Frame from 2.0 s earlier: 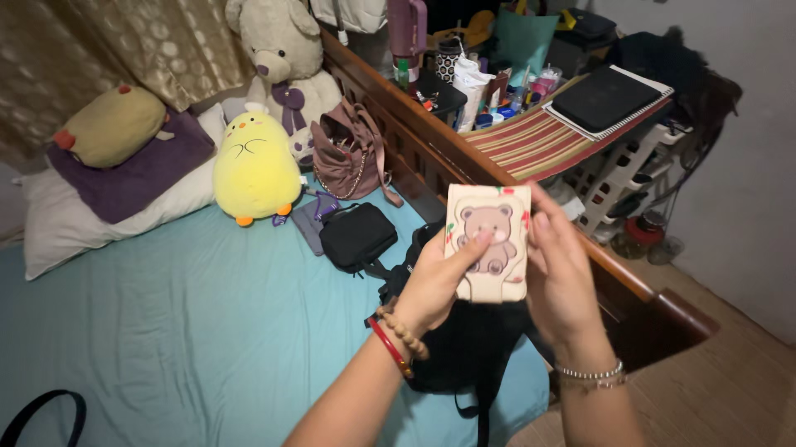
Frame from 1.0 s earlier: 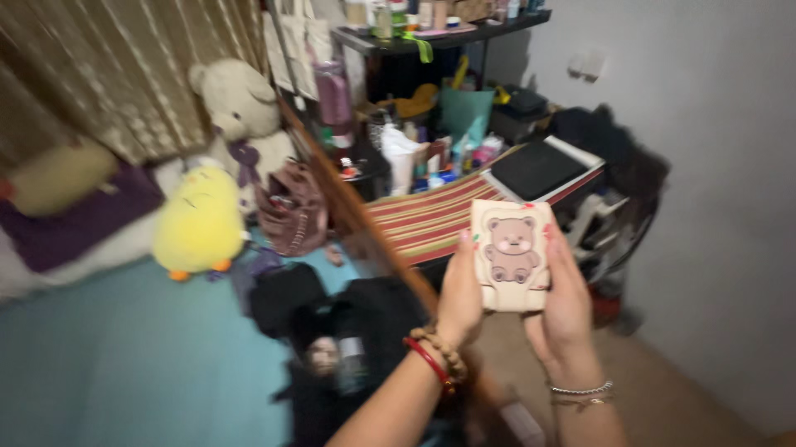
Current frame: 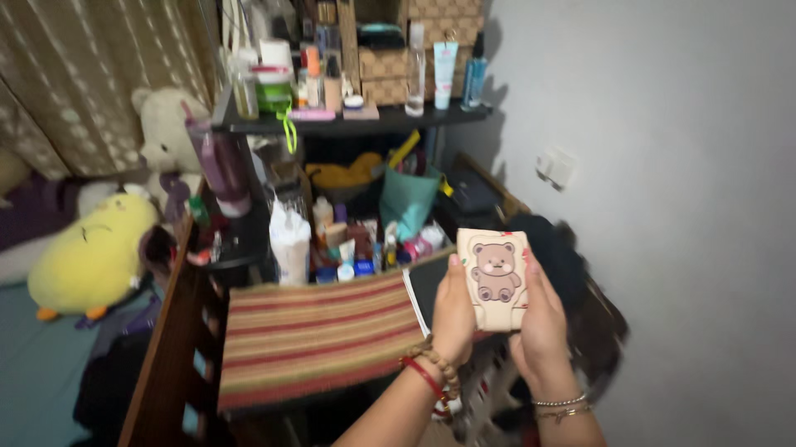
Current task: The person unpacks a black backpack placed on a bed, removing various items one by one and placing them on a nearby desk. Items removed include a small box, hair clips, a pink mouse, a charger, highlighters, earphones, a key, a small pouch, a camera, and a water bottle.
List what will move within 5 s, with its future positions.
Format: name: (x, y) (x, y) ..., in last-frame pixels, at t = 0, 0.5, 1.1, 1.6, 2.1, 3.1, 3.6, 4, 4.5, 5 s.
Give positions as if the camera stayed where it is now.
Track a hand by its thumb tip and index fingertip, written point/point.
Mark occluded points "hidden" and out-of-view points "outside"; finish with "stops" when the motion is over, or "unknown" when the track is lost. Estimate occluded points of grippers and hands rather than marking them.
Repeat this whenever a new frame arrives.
cream bear-print case: (494, 278) (495, 171) (486, 150) (474, 157) (480, 149) hidden hidden hidden hidden hidden
left hand: (453, 259)/(484, 257) (463, 182)/(482, 182) (456, 190)/(449, 185) (453, 197)/(447, 193) (448, 204)/(434, 195) (298, 296)/(258, 294) outside outside outside outside
right hand: (535, 264)/(516, 244) (490, 195)/(513, 177) (480, 196)/(475, 169) (470, 198)/(453, 186) (475, 197)/(456, 173) (341, 274)/(326, 240) outside outside outside outside

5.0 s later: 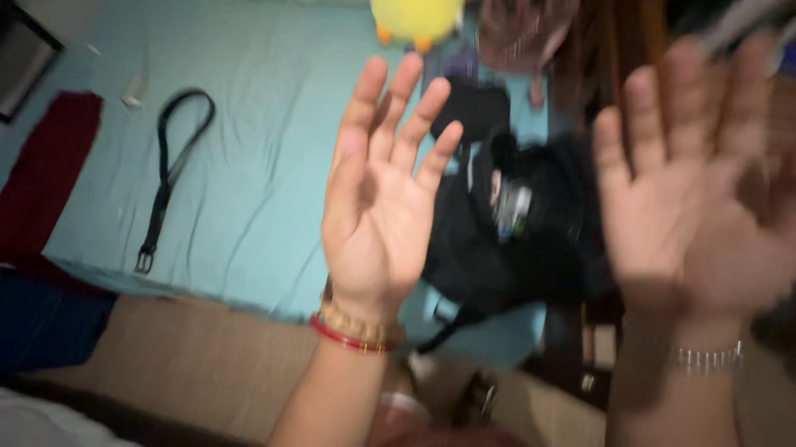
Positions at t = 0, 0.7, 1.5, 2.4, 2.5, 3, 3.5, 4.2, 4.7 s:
translucent gold hair claw clip: hidden hidden (496, 223) (536, 196) (567, 207) (565, 327) outside outside outside
left hand: (358, 159)/(379, 95) (420, 135)/(438, 146) (478, 178)/(498, 183) (466, 156)/(494, 157) (448, 140)/(482, 142) (516, 318)/(578, 275) outside outside outside
right hand: (794, 156)/(739, 93) (566, 206)/(557, 190) (490, 223)/(499, 209) (570, 206)/(582, 193) (600, 226)/(613, 210) (646, 359)/(635, 328) outside outside outside

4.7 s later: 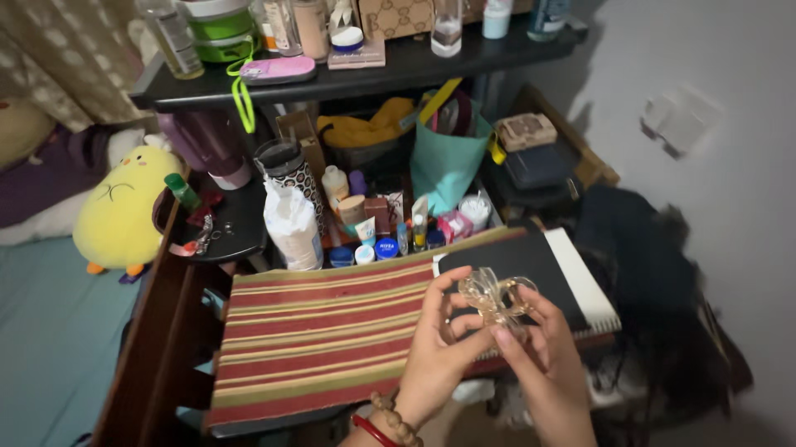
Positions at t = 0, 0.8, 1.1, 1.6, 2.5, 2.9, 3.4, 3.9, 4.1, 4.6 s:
translucent gold hair claw clip: (494, 299) (279, 256) (228, 235) (238, 230) (238, 232) (224, 229) stops
left hand: (494, 332)/(468, 269) (277, 277)/(239, 253) (219, 257)/(190, 238) (170, 259)/(179, 245) (164, 251)/(170, 239) (163, 254)/(161, 239) (165, 302)/(141, 291) outside outside outside
right hand: (504, 335)/(523, 292) (296, 289)/(279, 234) (227, 263)/(230, 212) (220, 255)/(252, 215) (224, 252)/(248, 216) (212, 251)/(244, 203) (220, 259)/(233, 222) outside outside outside

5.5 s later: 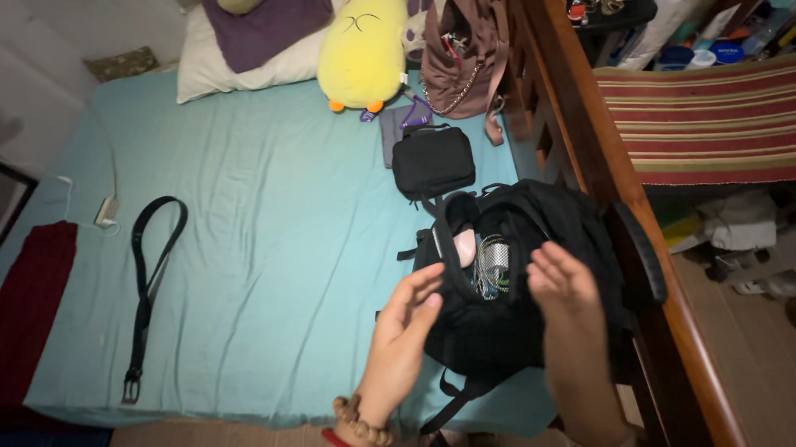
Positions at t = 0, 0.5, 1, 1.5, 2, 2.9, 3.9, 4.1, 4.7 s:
pink computer mouse: (464, 247) (458, 266) (471, 258) (489, 247) (535, 284) outside outside (733, 75) (585, 128)
left hand: (433, 298)/(440, 270) (452, 266)/(442, 262) (454, 262)/(432, 256) (487, 248)/(474, 233) (502, 273)/(521, 239) outside outside (698, 71)/(693, 63) (571, 121)/(565, 124)
right hand: (537, 279)/(544, 249) (448, 270)/(457, 258) (443, 259)/(447, 263) (482, 256)/(499, 251) (563, 295)/(559, 263) outside outside (725, 104)/(754, 33) (576, 149)/(589, 114)

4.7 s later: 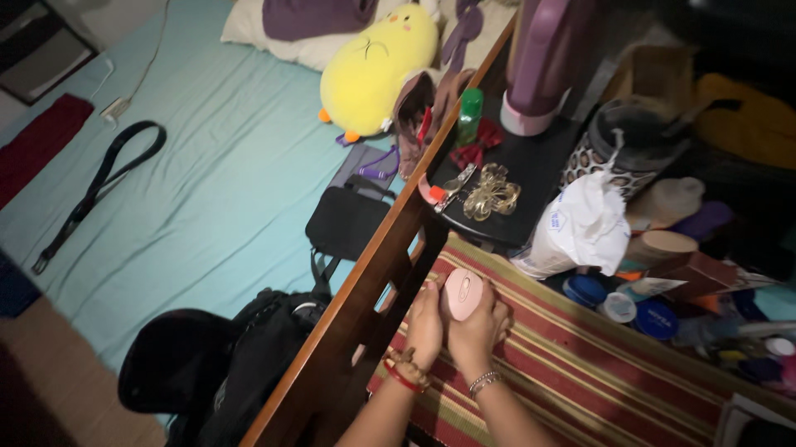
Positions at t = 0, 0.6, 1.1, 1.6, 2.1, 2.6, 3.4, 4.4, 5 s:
black backpack: (230, 366) (230, 366) (230, 366) (230, 366) (230, 366) (230, 366) (198, 412) (263, 402) (264, 399)
left hand: (429, 282)/(446, 276) (433, 284)/(434, 267) outside/(218, 384) outside outside outside (77, 322)/(111, 318) (266, 341)/(282, 337) (211, 414)/(229, 428)
right hand: (444, 308)/(486, 279) (451, 303)/(498, 278) (289, 424)/(330, 350) outside outside outside/(28, 388) (195, 410)/(228, 392) (240, 347)/(239, 338) (270, 338)/(277, 344)

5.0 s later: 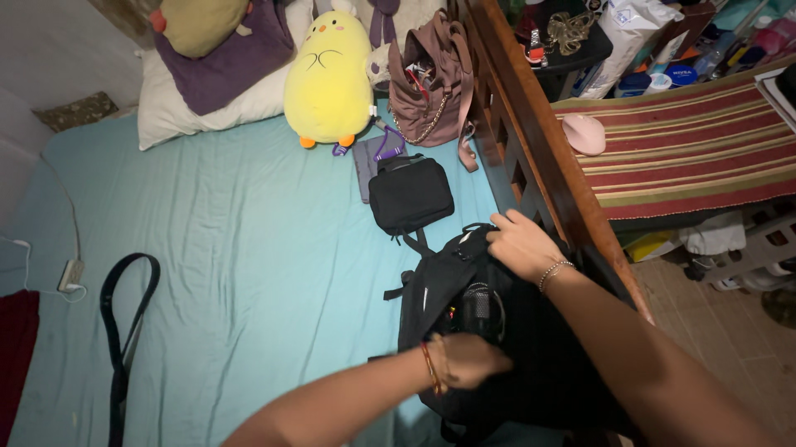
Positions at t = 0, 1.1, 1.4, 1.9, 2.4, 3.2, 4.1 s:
white charger with coiled cable: (480, 310) (474, 299) (477, 300) (536, 267) (413, 297) outside outside
black backpack: (504, 329) (507, 330) (506, 326) (497, 345) (497, 345) (497, 345) hidden
left hand: (481, 370)/(502, 368) (443, 340)/(464, 327) (444, 343)/(461, 331) (447, 245)/(470, 235) (380, 297)/(408, 270) outside outside
right hand: (498, 252)/(503, 255) (479, 301)/(496, 293) (476, 312)/(493, 299) (542, 278)/(540, 259) (421, 300)/(414, 265) outside outside

